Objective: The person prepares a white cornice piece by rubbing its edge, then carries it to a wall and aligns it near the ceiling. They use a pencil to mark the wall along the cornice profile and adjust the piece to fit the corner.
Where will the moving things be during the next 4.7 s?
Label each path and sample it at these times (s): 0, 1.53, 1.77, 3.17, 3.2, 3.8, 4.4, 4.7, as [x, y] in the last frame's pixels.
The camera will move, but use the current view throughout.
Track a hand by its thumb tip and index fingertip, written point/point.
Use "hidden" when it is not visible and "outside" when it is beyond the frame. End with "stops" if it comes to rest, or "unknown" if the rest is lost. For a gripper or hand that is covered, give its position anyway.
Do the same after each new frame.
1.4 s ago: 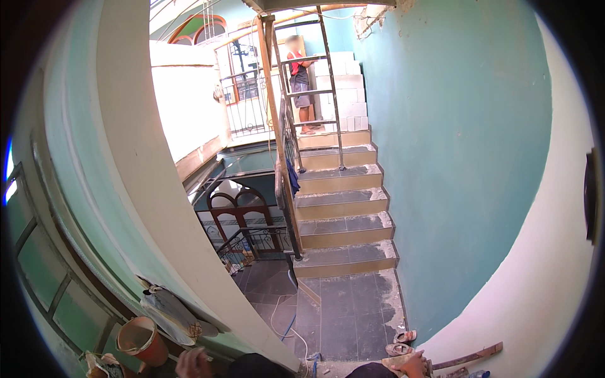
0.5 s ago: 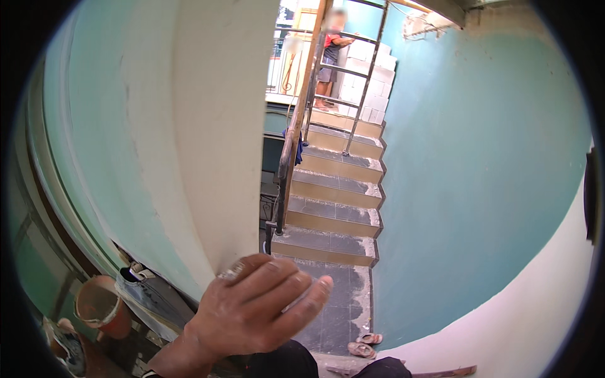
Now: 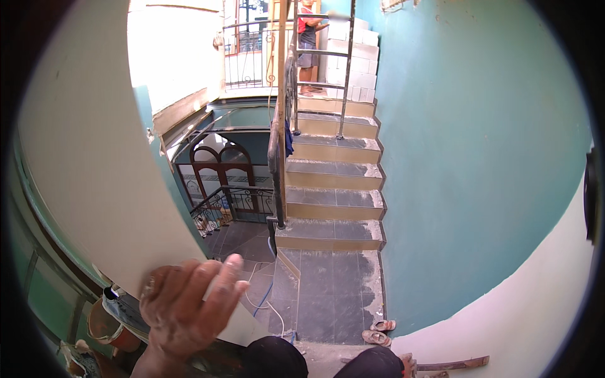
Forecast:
left hand: [237, 283]/[230, 262] [211, 266]/[213, 257] [211, 267]/[213, 260] [215, 271]/[219, 259] [216, 271]/[221, 259] [240, 277]/[239, 272] outside outside

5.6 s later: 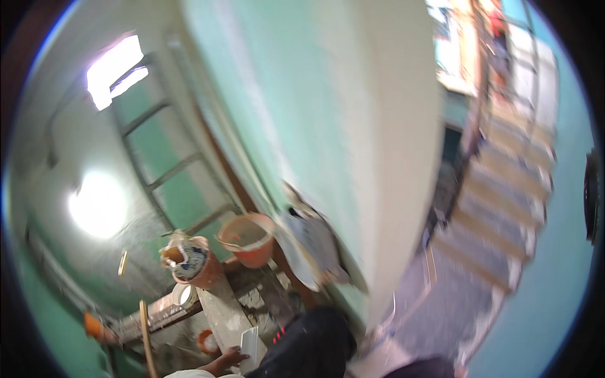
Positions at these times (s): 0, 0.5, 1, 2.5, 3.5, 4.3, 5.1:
white cornice piece: [249, 350] [257, 337] outside hidden outside [144, 347] [127, 356]
orange bucket with a paper sack inside: [192, 261] [192, 261] [192, 261] [188, 261] [165, 258] [108, 307] [116, 316]
utility knife and pencil: hidden hidden hidden [177, 243] [150, 246] [102, 297] [124, 305]
left hand: [251, 358]/[243, 351] [255, 347]/[246, 342] outside unknown
right hand: outside [378, 344]/[386, 341] outside/[398, 377] [175, 246]/[181, 238] [149, 251]/[153, 252] [102, 301]/[103, 303] [122, 303]/[127, 305]

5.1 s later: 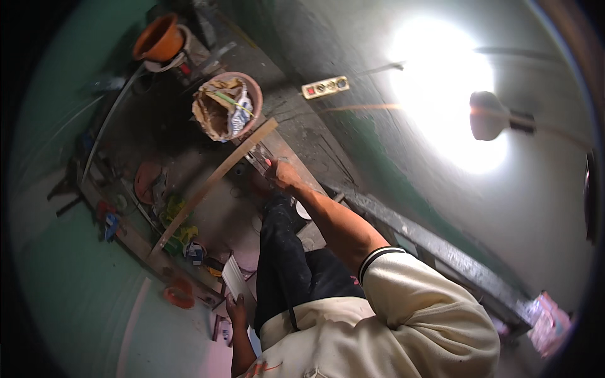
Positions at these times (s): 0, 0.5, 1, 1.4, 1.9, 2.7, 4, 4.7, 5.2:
white cornice piece: [237, 284] [235, 264] [340, 290] [417, 293] [491, 353] hidden hidden hidden hidden
utility knife and pencil: [265, 161] [376, 302] [364, 334] [405, 348] [425, 365] outside outside stops
left hand: [240, 295]/[236, 292] [229, 269]/[221, 258] [335, 297]/[335, 290] [410, 301]/[414, 290] [498, 350]/[500, 351] unknown
right hand: [268, 173]/[269, 165] [370, 308]/[371, 302] [357, 336]/[362, 331] [403, 346]/[404, 343] [428, 361]/[429, 359] outside stops

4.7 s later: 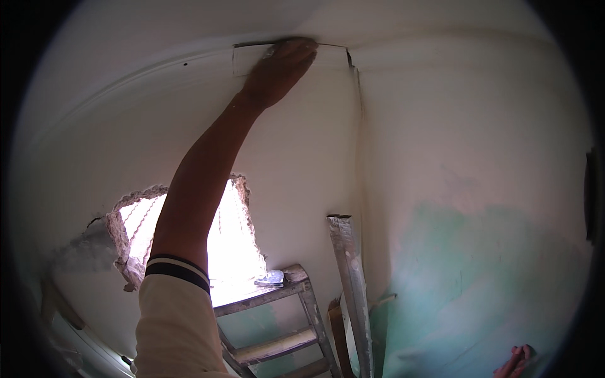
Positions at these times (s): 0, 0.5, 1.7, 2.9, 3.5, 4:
left hand: [297, 66]/[314, 52] [300, 69]/[311, 55] [303, 66]/[318, 51] [303, 68]/[318, 59] [303, 68]/[317, 62] [310, 67]/[313, 55]

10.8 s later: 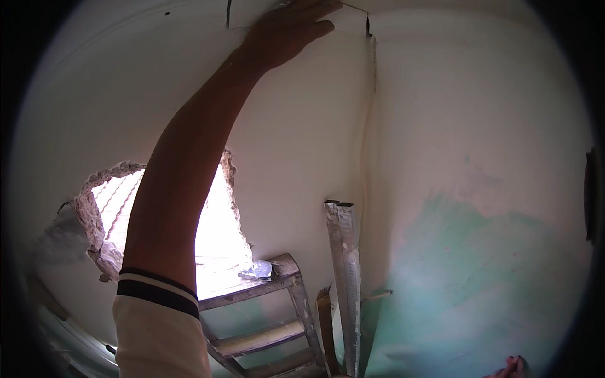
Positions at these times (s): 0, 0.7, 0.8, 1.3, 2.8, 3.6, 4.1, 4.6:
utility knife and pencil: hidden [377, 82] [376, 68] [368, 48] [368, 39] [364, 41] [343, 39] [346, 36]
left hand: [327, 28]/[335, 11] [322, 34]/[329, 25] [320, 34]/[327, 27] [321, 35]/[326, 29] [227, 30]/outside [228, 28]/outside stops
right hand: [515, 356]/[517, 355] [362, 62]/[360, 64] [357, 48]/[359, 49] [345, 41]/[367, 42] [340, 35]/[364, 48] [339, 37]/[360, 50] [336, 42]/[346, 53] [333, 36]/[344, 53]

